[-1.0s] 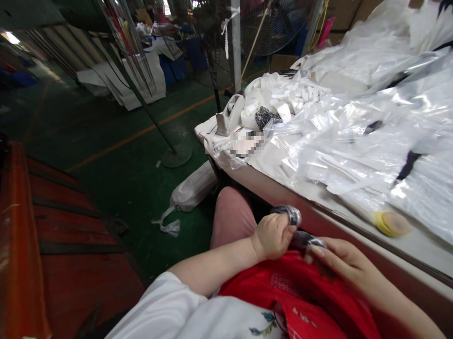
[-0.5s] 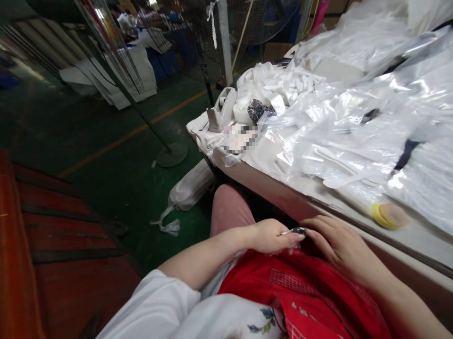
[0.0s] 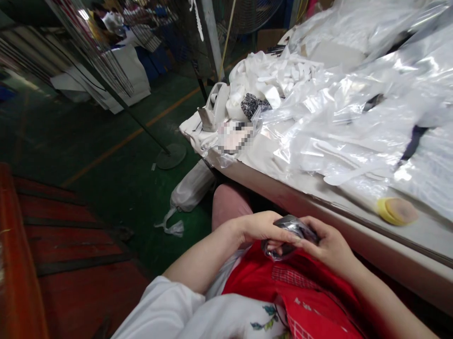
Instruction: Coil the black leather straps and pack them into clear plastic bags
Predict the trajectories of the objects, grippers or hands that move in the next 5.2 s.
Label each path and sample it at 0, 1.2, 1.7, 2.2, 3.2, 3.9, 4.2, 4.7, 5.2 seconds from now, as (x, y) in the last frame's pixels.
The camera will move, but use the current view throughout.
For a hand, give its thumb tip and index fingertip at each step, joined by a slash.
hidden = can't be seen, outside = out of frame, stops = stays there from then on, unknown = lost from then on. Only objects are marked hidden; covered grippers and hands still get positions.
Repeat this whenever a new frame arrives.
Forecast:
black strap in clear plastic sleeve: (289, 233) (302, 231) (305, 262) (300, 272) (297, 267) (285, 276) (299, 270) (302, 282) (307, 285)
white paper strip: hidden hidden hidden hidden (350, 241) (355, 270) (307, 275) (306, 250) (309, 255)
left hand: (305, 244)/(287, 246) (296, 215)/(298, 226) (303, 231)/(308, 236) (304, 249)/(307, 255) (297, 240)/(300, 249) (293, 244)/(298, 253) (299, 246)/(303, 255) (310, 257)/(302, 267) (315, 260)/(315, 268)
right hand: (294, 239)/(293, 232) (306, 233)/(300, 239) (300, 261)/(299, 260) (295, 261)/(295, 266) (348, 254)/(334, 244) (298, 266)/(298, 264) (313, 275)/(320, 285) (304, 245)/(310, 257) (297, 234)/(294, 247)

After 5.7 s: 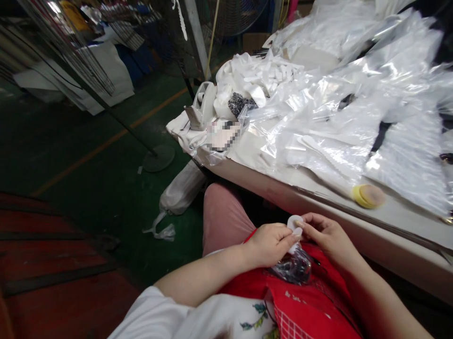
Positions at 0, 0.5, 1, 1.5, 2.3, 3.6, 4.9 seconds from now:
white paper strip: (294, 227) (293, 235) (295, 230) (303, 236) (305, 248) (300, 234) (299, 232)
right hand: (298, 223)/(300, 229) (303, 234)/(298, 233) (305, 239)/(296, 235) (304, 236)/(295, 241) (307, 249)/(292, 242) (316, 228)/(306, 225) (300, 225)/(299, 237)

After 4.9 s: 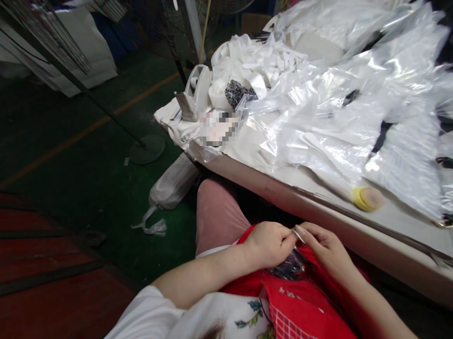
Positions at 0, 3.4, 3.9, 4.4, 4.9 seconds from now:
black strap in clear plastic sleeve: hidden hidden outside (371, 293) (397, 299)

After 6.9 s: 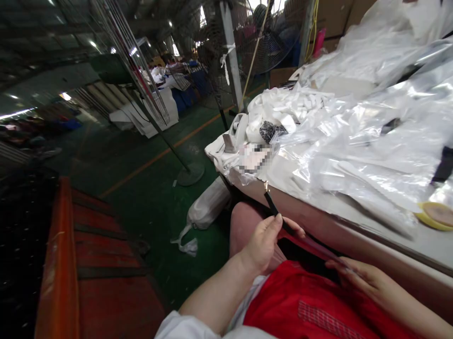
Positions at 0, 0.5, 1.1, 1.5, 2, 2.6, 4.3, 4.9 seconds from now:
black strap in clear plastic sleeve: (306, 243) (314, 251) (327, 267) (342, 263) (330, 261) (321, 257) (312, 240) (288, 219)
left hand: (281, 215)/(300, 230) (314, 244)/(326, 245) (289, 228)/(319, 249) (328, 293)/(328, 319) (329, 241)/(341, 238) (314, 235)/(304, 264) (307, 241)/(298, 256) (267, 192)/(286, 222)
right hand: (337, 272)/(325, 269) (325, 269)/(323, 285) (344, 268)/(324, 256) (358, 264)/(337, 250) (325, 285)/(321, 300) (332, 274)/(315, 251) (345, 241)/(342, 252) (291, 276)/(283, 282)

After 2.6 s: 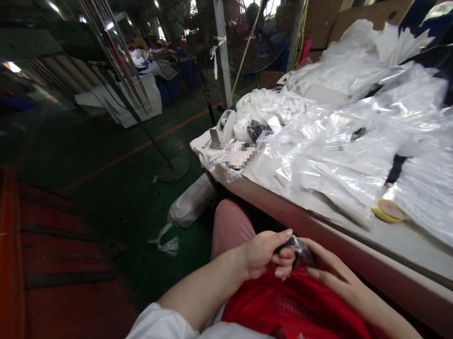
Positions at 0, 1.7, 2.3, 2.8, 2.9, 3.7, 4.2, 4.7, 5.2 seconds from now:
black strap in clear plastic sleeve: (297, 249) (290, 234) (270, 214) (289, 232) (295, 236) (258, 207) (246, 197) (295, 221) (303, 258)
left hand: (291, 229)/(281, 256) (286, 234)/(277, 249) (251, 188)/(268, 216) (301, 244)/(288, 244) (301, 241)/(288, 260) (242, 184)/(247, 210) (231, 176)/(238, 195) (313, 242)/(312, 236) (308, 243)/(294, 280)
right hand: (306, 263)/(292, 243) (318, 233)/(315, 244) (269, 268)/(262, 274) (319, 249)/(316, 265) (315, 246)/(313, 258) (303, 241)/(302, 246) (303, 238)/(305, 252) (312, 262)/(325, 299) (314, 255)/(309, 260)

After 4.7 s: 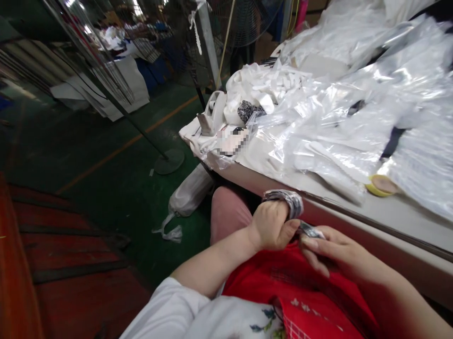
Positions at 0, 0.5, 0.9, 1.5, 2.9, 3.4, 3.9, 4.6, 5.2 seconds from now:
black strap in clear plastic sleeve: (287, 203) (295, 237) (284, 225) (301, 263) hidden hidden hidden (282, 237) (293, 241)
white paper strip: hidden hidden hidden hidden (341, 155) (341, 155) (341, 155) (325, 155) (329, 159)
left hand: (304, 222)/(304, 216) (299, 223)/(286, 258) (279, 200)/(284, 238) (307, 244)/(312, 237) unknown
right hand: (301, 242)/(314, 274) (306, 234)/(302, 238) (294, 230)/(283, 232) (298, 255)/(293, 255) (368, 249)/(358, 245) (369, 230)/(365, 236) (412, 232)/(400, 240) (329, 162)/(325, 165) (334, 163)/(335, 166)

